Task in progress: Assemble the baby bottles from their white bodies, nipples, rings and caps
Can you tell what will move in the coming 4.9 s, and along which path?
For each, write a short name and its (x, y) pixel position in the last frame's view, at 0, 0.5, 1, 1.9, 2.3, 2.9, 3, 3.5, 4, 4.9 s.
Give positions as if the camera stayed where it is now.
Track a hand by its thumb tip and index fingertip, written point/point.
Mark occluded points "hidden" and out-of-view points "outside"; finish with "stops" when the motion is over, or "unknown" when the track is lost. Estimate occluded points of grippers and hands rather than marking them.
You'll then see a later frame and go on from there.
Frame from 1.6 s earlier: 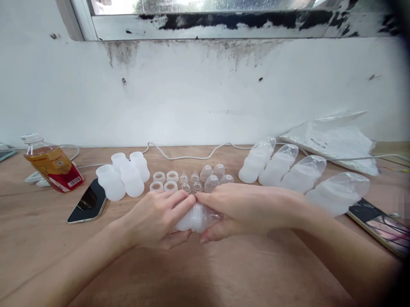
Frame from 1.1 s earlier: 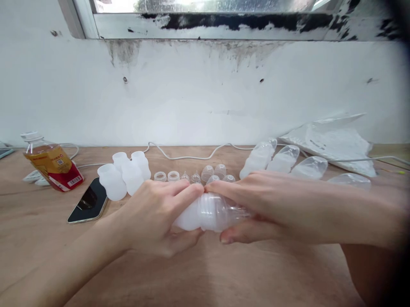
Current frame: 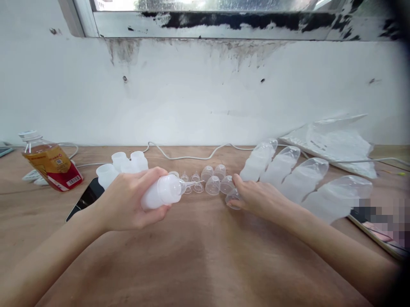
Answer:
white bottle body: (154, 194) (169, 218) (154, 260) (87, 205) (99, 205) (104, 200) stops
translucent screw ring: (171, 188) (195, 251) (185, 236) (180, 225) (181, 221) (176, 222) (174, 223) (180, 217) (179, 219) (173, 203)
clear silicone nipple: (183, 186) (206, 261) (198, 244) (190, 224) (191, 222) (187, 221) (186, 220) (192, 217) (189, 218) (189, 200)
left hand: (164, 202)/(168, 184) (188, 222)/(188, 222) (183, 257)/(182, 255) (99, 202)/(88, 186) (111, 208)/(97, 189) (115, 206)/(97, 187) (114, 205)/(94, 185) (178, 235)/(185, 210) (182, 225)/(182, 213) (170, 208)/(172, 195)
right hand: (232, 200)/(236, 192) (182, 259)/(185, 259) (189, 240)/(169, 227) (182, 238)/(176, 208) (181, 234)/(181, 215) (180, 235)/(182, 221) (181, 234)/(181, 221) (182, 228)/(184, 216) (182, 224)/(192, 216) (191, 203)/(187, 193)

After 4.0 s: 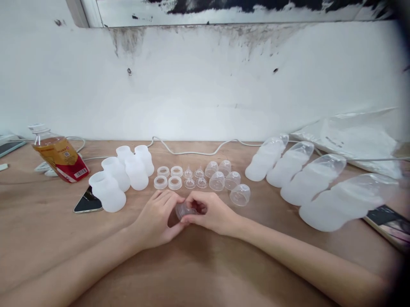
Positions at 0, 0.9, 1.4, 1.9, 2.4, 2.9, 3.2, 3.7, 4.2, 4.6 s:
translucent screw ring: (182, 212) (175, 197) stops
clear silicone nipple: (192, 211) (193, 194) stops
white bottle body: (257, 169) (257, 169) (257, 169) (257, 169) (260, 169) (186, 210) (177, 227) (182, 222) (173, 211) (172, 212)
clear dome cap: (271, 148) (271, 148) (271, 148) (271, 148) (250, 168) (216, 200) (203, 223) (217, 218) (235, 175) (227, 202)
translucent screw ring: hidden hidden hidden hidden hidden (202, 201) (193, 222) (200, 219) (188, 206) (187, 207)
clear silicone nipple: hidden hidden hidden hidden hidden (214, 200) (203, 222) (213, 218) (199, 203) (199, 203)
left hand: (184, 218)/(185, 207) (173, 202)/(175, 189) (173, 200)/(174, 189) (173, 201)/(174, 188) (173, 200)/(174, 186) (194, 216)/(189, 183) (190, 231)/(190, 209) (195, 227)/(199, 195) (187, 218)/(188, 184) (187, 218)/(189, 187)
right hand: (184, 217)/(195, 210) (194, 198)/(190, 188) (193, 197)/(190, 187) (192, 195)/(191, 182) (256, 151)/(263, 139) (193, 203)/(205, 188) (186, 229)/(191, 229) (200, 244)/(193, 211) (237, 183)/(222, 163) (230, 208)/(219, 193)

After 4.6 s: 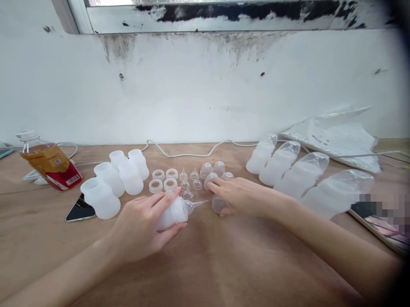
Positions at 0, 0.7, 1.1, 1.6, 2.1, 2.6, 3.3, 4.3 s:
white bottle body: (167, 216) (162, 219) (175, 245) (176, 244) (130, 279) (131, 208) (120, 195) (124, 194)
translucent screw ring: (181, 210) (186, 243) (192, 256) (191, 243) (267, 149) (183, 229) (179, 224) (179, 258)
clear silicone nipple: (192, 206) (196, 251) (206, 264) (240, 203) (270, 149) (188, 228) (187, 222) (185, 256)
left hand: (181, 221)/(182, 190) (181, 225)/(192, 212) (181, 232)/(188, 228) (172, 237)/(177, 235) outside/(143, 293) (140, 211)/(141, 188) (128, 195)/(122, 173) unknown
right hand: (224, 209)/(214, 195) (183, 226)/(181, 241) (190, 249)/(184, 274) (200, 258)/(196, 251) (240, 148)/(244, 139) (183, 246)/(177, 221) (185, 231)/(174, 209) (193, 254)/(195, 268)

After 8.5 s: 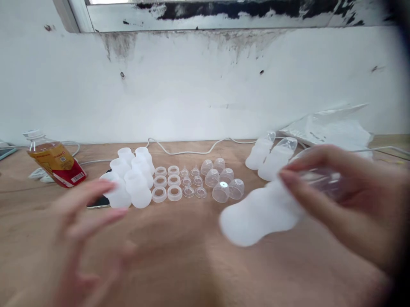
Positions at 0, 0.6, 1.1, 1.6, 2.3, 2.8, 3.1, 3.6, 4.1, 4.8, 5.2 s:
white bottle body: hidden (185, 233) (201, 271) (140, 227) (145, 226) (171, 232) (180, 242) (165, 214) (167, 218) (98, 213) (98, 213)
clear dome cap: hidden (213, 229) (247, 272) (253, 213) (245, 203) stops
translucent screw ring: hidden (201, 230) (225, 269) (148, 214) (152, 211) (195, 233) (198, 239) (182, 209) (184, 213) (186, 217) (184, 217)
clear silicone nipple: hidden (212, 229) (242, 272) (150, 210) (154, 207) (205, 232) (200, 222) (193, 206) (194, 210) (189, 217) (188, 215)
left hand: (128, 233)/(128, 197) (190, 243)/(191, 227) (204, 281)/(209, 256) (155, 229)/(150, 211) (159, 227)/(154, 211) (182, 225)/(187, 220) (174, 239)/(180, 234) (163, 218)/(167, 207) (164, 218)/(168, 209) (109, 213)/(94, 199) (103, 221)/(73, 203)

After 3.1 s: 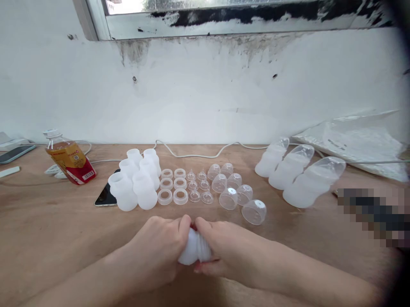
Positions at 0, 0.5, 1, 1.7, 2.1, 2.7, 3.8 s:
white bottle body: (184, 247) (171, 217) (172, 221) (106, 210) stops
translucent screw ring: (204, 246) (188, 213) (190, 217) (191, 221) (190, 221) (195, 224) (183, 212)
clear silicone nipple: (207, 228) (199, 211) (201, 215) (195, 222) (194, 220) (199, 222) (197, 209)
left hand: (179, 243)/(184, 239) (168, 220)/(172, 210) (169, 221)/(173, 212) (116, 212)/(102, 197) (110, 219)/(83, 199) (200, 229)/(205, 203) (180, 220)/(189, 205)
right hand: (197, 264)/(196, 245) (205, 213)/(198, 194) (191, 222)/(187, 208) (196, 231)/(189, 217) (197, 223)/(187, 216) (202, 219)/(195, 220) (202, 211)/(196, 200)

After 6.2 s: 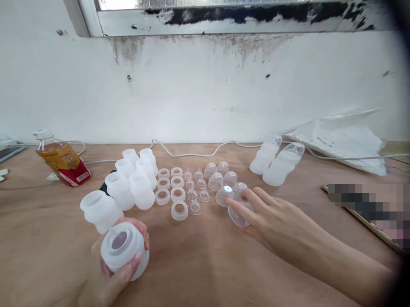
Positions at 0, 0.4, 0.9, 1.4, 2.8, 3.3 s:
white bottle body: (130, 256) (139, 243) (149, 234) (157, 249) hidden (196, 274)
clear dome cap: (240, 213) (230, 217) stops
translucent screw ring: (121, 244) (132, 232) (145, 220) (159, 232) hidden (213, 269)
clear silicone nipple: (119, 239) (129, 227) (141, 215) (155, 229) hidden (225, 271)
left hand: (143, 246)/(143, 236) (150, 244)/(141, 217) (161, 244)/(155, 220) (168, 267)/(164, 239) unknown
right hand: (243, 217)/(231, 204) (226, 223)/(225, 204) (217, 254)/(207, 255) (215, 261)/(202, 247) unknown

